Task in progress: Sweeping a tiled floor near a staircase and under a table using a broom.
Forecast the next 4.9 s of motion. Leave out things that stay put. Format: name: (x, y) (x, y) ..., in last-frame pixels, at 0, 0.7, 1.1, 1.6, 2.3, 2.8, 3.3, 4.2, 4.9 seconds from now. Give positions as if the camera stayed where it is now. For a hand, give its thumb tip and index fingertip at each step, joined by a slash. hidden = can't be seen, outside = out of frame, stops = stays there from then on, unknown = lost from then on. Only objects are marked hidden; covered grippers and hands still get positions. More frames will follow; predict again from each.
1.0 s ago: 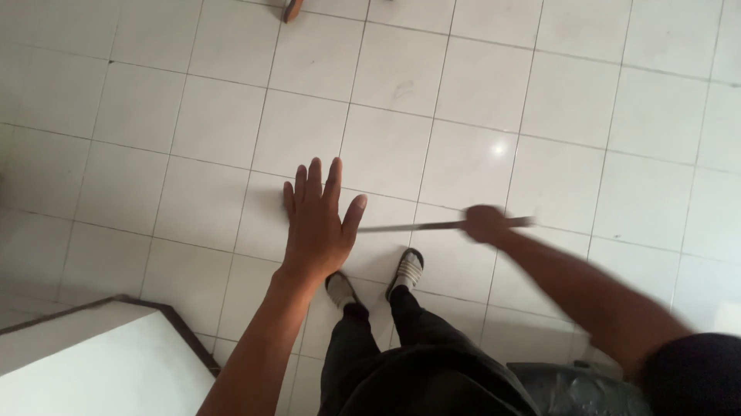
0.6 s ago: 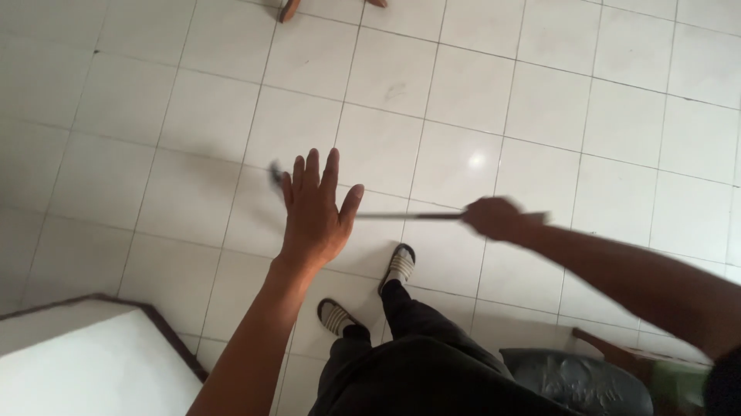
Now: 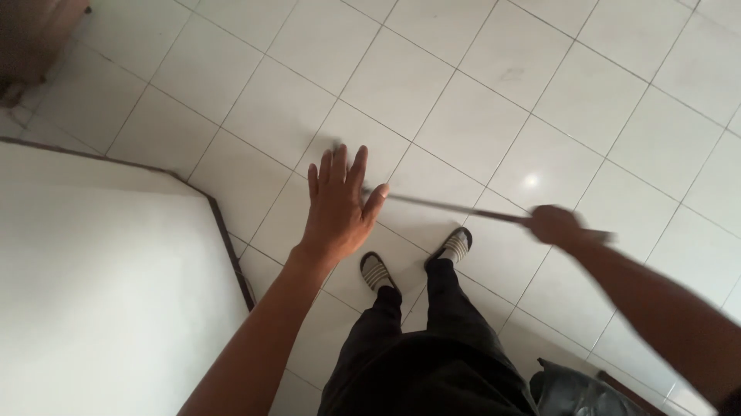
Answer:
long-handled broom with dark bristles: (457, 208) (335, 227) (431, 193) (313, 244) (361, 237) (432, 238) (391, 294) (336, 370) (407, 357)
left hand: (386, 190)/(361, 149) (307, 205)/(274, 171) (303, 213)/(273, 179) (269, 220)/(237, 192) (317, 231)/(284, 197) (362, 301)/(324, 266) (358, 371)/(314, 332) outside outside
right hand: (520, 223)/(533, 221) (347, 228)/(351, 226) (486, 203)/(503, 211) (341, 240)/(347, 239) (406, 238)/(422, 238) (488, 243)/(497, 239) (442, 291)/(452, 286) (390, 368)/(400, 364) (463, 377)/(475, 371)

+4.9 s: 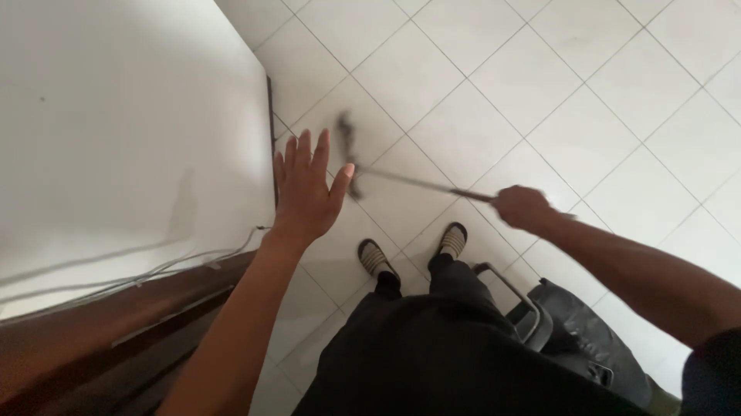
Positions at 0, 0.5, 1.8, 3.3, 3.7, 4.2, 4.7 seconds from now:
long-handled broom with dark bristles: (442, 188) (438, 215) (597, 160) (510, 98) (619, 97) (582, 120) (642, 94)
left hand: (350, 169)/(323, 132) (401, 160)/(372, 126) (580, 95)/(553, 59) outside outside outside outside
right hand: (492, 209)/(502, 211) (480, 218)/(495, 222) (658, 179)/(668, 187) (548, 119)/(555, 124) (665, 131)/(661, 137) (627, 141)/(634, 146) (686, 124)/(687, 134)

